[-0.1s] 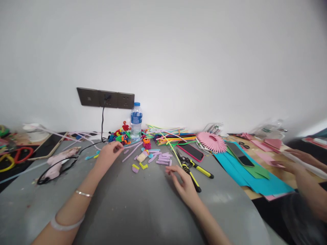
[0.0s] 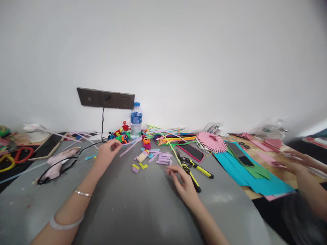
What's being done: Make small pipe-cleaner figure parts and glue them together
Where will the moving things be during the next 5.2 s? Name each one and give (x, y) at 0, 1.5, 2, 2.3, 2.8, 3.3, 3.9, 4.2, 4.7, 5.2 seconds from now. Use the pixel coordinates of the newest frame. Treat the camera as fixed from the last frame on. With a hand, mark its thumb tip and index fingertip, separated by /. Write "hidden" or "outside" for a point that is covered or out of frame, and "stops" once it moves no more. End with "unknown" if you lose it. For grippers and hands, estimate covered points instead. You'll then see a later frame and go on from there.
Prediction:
short lilac pipe cleaners: (131, 144) (135, 143) (137, 143) (138, 143) (134, 136) (136, 141) (139, 140) (138, 140) (140, 140) (137, 143)
left hand: (121, 146)/(121, 147) (131, 149)/(127, 151) unknown
right hand: (173, 173)/(167, 169) (143, 127)/(143, 120) (83, 144)/(84, 130) (93, 139)/(84, 138) (142, 133)/(144, 127) (142, 135)/(139, 137) (153, 129)/(152, 133) (137, 140)/(135, 146) (139, 137)/(136, 145) (143, 134)/(140, 140)

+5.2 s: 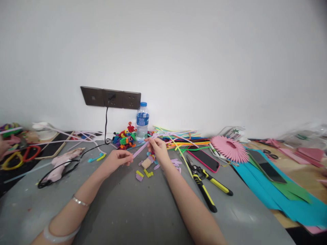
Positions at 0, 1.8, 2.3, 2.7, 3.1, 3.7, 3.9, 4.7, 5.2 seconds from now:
short lilac pipe cleaners: (142, 148) hidden (131, 141) (139, 140) (143, 145) (144, 147) (143, 148) (140, 144) (145, 146)
long lilac pipe cleaner: (66, 134) (46, 76) (178, 132) stops
left hand: (134, 158)/(133, 160) (135, 152)/(134, 155) (134, 151)/(133, 152) (137, 155)/(137, 155) (138, 156)/(138, 162) (136, 154)/(134, 153) (135, 153)/(133, 153) (128, 147)/(127, 149) (133, 151)/(131, 152)
right hand: (148, 138)/(145, 144) (102, 114)/(98, 113) (193, 131)/(191, 129) (145, 144)/(143, 146) (141, 145)/(139, 147) (148, 143)/(146, 146) (147, 143)/(145, 145) (156, 138)/(155, 141) (156, 139)/(152, 139)

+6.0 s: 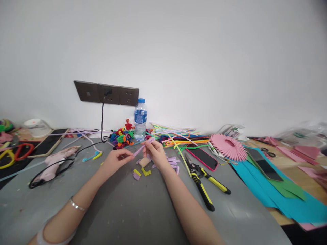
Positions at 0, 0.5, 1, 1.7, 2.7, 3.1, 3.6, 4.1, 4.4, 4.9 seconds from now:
short lilac pipe cleaners: (141, 148) (140, 147) (141, 149) (144, 154) (145, 150) (145, 150) (148, 152) stops
left hand: (134, 157)/(133, 159) (134, 158)/(133, 160) (133, 156)/(132, 155) (139, 162)/(139, 159) (133, 153)/(134, 153) (135, 156)/(133, 161) (136, 158)/(133, 164) (138, 161)/(132, 168) (137, 160)/(131, 167) (137, 161)/(130, 166)
right hand: (146, 142)/(142, 145) (163, 134)/(158, 134) (181, 128)/(176, 130) (150, 146)/(148, 145) (159, 143)/(155, 145) (159, 144)/(155, 142) (159, 145)/(154, 149) (164, 142)/(156, 147) stops

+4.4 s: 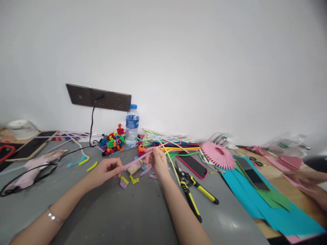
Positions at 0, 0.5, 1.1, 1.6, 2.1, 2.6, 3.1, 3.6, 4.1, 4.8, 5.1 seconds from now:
short lilac pipe cleaners: (138, 160) (136, 160) (137, 160) (134, 164) (132, 167) (133, 165) (133, 160) (136, 159) (138, 161) (134, 151) (131, 149)
left hand: (125, 167)/(118, 174) (124, 167)/(117, 173) (124, 168)/(120, 173) (128, 171)/(130, 174) (130, 177)/(131, 180) (130, 177)/(132, 176) (125, 165)/(127, 171) (124, 165)/(127, 167) (127, 172)/(127, 177) (121, 160)/(119, 164) (121, 159)/(117, 162)
right hand: (155, 148)/(145, 152) (153, 147)/(143, 153) (154, 147)/(144, 149) (144, 153)/(138, 150) (141, 156)/(141, 153) (141, 155)/(143, 155) (141, 156)/(143, 154) (146, 153)/(150, 150) (151, 150)/(153, 146) (151, 150)/(153, 147) (165, 144)/(169, 140)

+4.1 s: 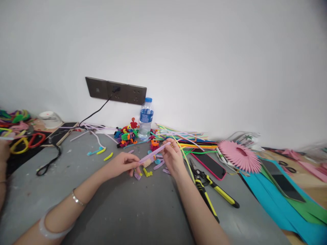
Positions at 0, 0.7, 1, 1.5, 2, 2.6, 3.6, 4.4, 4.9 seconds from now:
short lilac pipe cleaners: (152, 154) (148, 145) (145, 142) (154, 153) (149, 149) (143, 144) (149, 147) (148, 148) (146, 154)
black and yellow wire cutters: (206, 184) (206, 184) (206, 184) (206, 184) (202, 185) hidden (163, 177) (172, 188) (174, 194)
left hand: (142, 164)/(141, 169) (136, 153)/(133, 156) (136, 152)/(132, 154) (141, 159)/(137, 160) (135, 149)/(131, 153) (127, 142)/(125, 147) (131, 149)/(131, 151) (129, 149)/(129, 153) (128, 148)/(127, 151)
right hand: (166, 145)/(168, 141) (166, 145)/(168, 141) (183, 139)/(187, 135) (190, 174)/(194, 159) (200, 196)/(209, 178) unknown

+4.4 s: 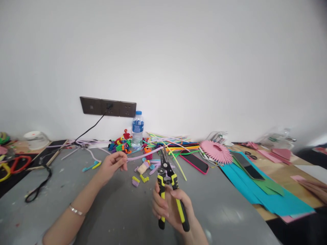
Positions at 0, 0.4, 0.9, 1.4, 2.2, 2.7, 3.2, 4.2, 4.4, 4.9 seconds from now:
short lilac pipe cleaners: (144, 155) (142, 161) (129, 154) (125, 143) (137, 150) (137, 157) (137, 160) (137, 162) (138, 166) (137, 169)
black and yellow wire cutters: (167, 180) (169, 186) (193, 186) (205, 186) (197, 181) stops
left hand: (128, 158)/(127, 162) (126, 157)/(125, 160) (119, 154)/(116, 158) (111, 148)/(111, 152) (133, 158)/(128, 164) (140, 167)/(136, 174) (142, 170)/(141, 174) (142, 175)/(140, 180) (142, 180)/(142, 184) (140, 178)/(140, 183)

